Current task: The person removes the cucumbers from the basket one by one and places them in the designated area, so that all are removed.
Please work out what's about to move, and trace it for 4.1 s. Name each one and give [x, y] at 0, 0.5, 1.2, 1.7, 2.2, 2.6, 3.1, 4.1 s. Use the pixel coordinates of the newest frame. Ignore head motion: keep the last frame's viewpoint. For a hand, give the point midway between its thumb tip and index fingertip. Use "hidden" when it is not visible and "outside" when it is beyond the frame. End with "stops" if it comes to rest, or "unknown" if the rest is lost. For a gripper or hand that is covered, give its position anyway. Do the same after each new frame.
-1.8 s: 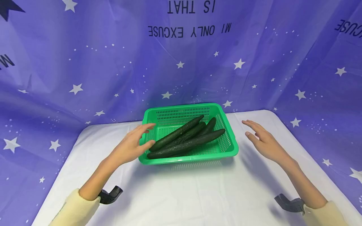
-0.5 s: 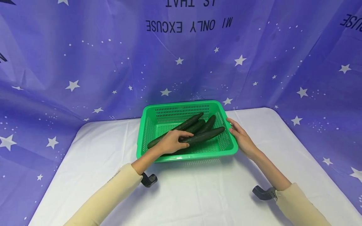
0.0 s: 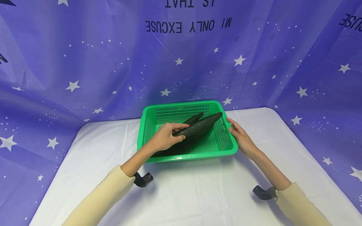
dark green cucumber: [186, 134] [141, 128] [114, 154] [117, 159] [119, 160] stops
left hand: [186, 132] [143, 122] [113, 141] [115, 148] [118, 148] [115, 142] [144, 119] [178, 123]

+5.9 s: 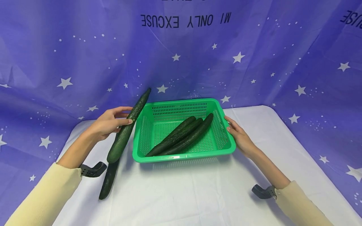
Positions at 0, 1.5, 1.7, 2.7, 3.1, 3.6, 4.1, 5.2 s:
dark green cucumber: [128, 126] [105, 160] [105, 160] [102, 164] stops
dark green cucumber: [192, 139] [192, 139] [192, 139] [192, 139] [192, 139] [192, 139] [190, 137] [128, 128]
left hand: [131, 115] [105, 149] [105, 148] [161, 129] [183, 135] [192, 140] [190, 137] [130, 123]

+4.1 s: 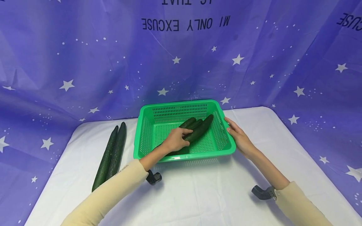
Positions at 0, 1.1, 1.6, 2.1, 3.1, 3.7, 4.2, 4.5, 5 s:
dark green cucumber: [191, 138] [129, 129] [97, 149] [94, 158] [96, 163] [91, 166] stops
dark green cucumber: [192, 126] [192, 126] [192, 126] [192, 126] [192, 126] [192, 126] [192, 126] [192, 126] [177, 139]
left hand: [190, 138] [131, 124] [98, 140] [95, 150] [95, 154] [118, 134] [163, 131] [173, 134] [177, 138]

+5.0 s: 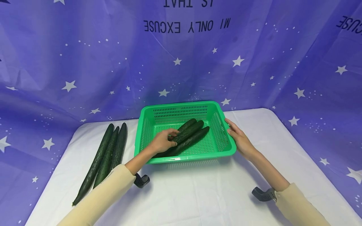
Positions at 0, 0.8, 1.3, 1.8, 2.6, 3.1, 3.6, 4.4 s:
dark green cucumber: [178, 139] [176, 139] [155, 125] [104, 136] [85, 157] [87, 160] stops
left hand: [177, 139] [176, 137] [155, 122] [103, 132] [85, 152] [86, 155] [85, 157] [93, 139]

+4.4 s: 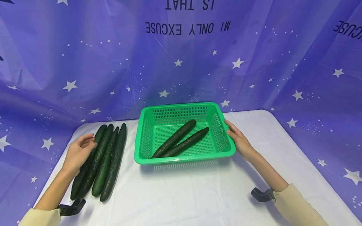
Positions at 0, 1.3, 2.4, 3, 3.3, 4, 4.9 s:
dark green cucumber: [174, 138] [174, 138] [175, 137] [171, 123] [160, 117] [108, 135] [76, 156]
left hand: [93, 138] [176, 122] [180, 131] [179, 113] [168, 104] [115, 115] [78, 141]

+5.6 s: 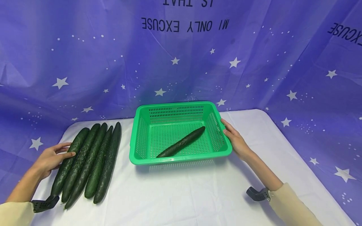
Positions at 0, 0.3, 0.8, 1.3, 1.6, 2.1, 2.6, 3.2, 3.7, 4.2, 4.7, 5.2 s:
dark green cucumber: [182, 143] [182, 143] [182, 143] [182, 143] [182, 143] [182, 143] [182, 142] [180, 138] [155, 120] [96, 134] [69, 151] [70, 155]
left hand: [71, 148] [72, 149] [72, 139] [117, 127] [144, 131] [174, 139] [182, 141] [183, 136] [158, 117] [98, 125] [71, 142] [69, 148]

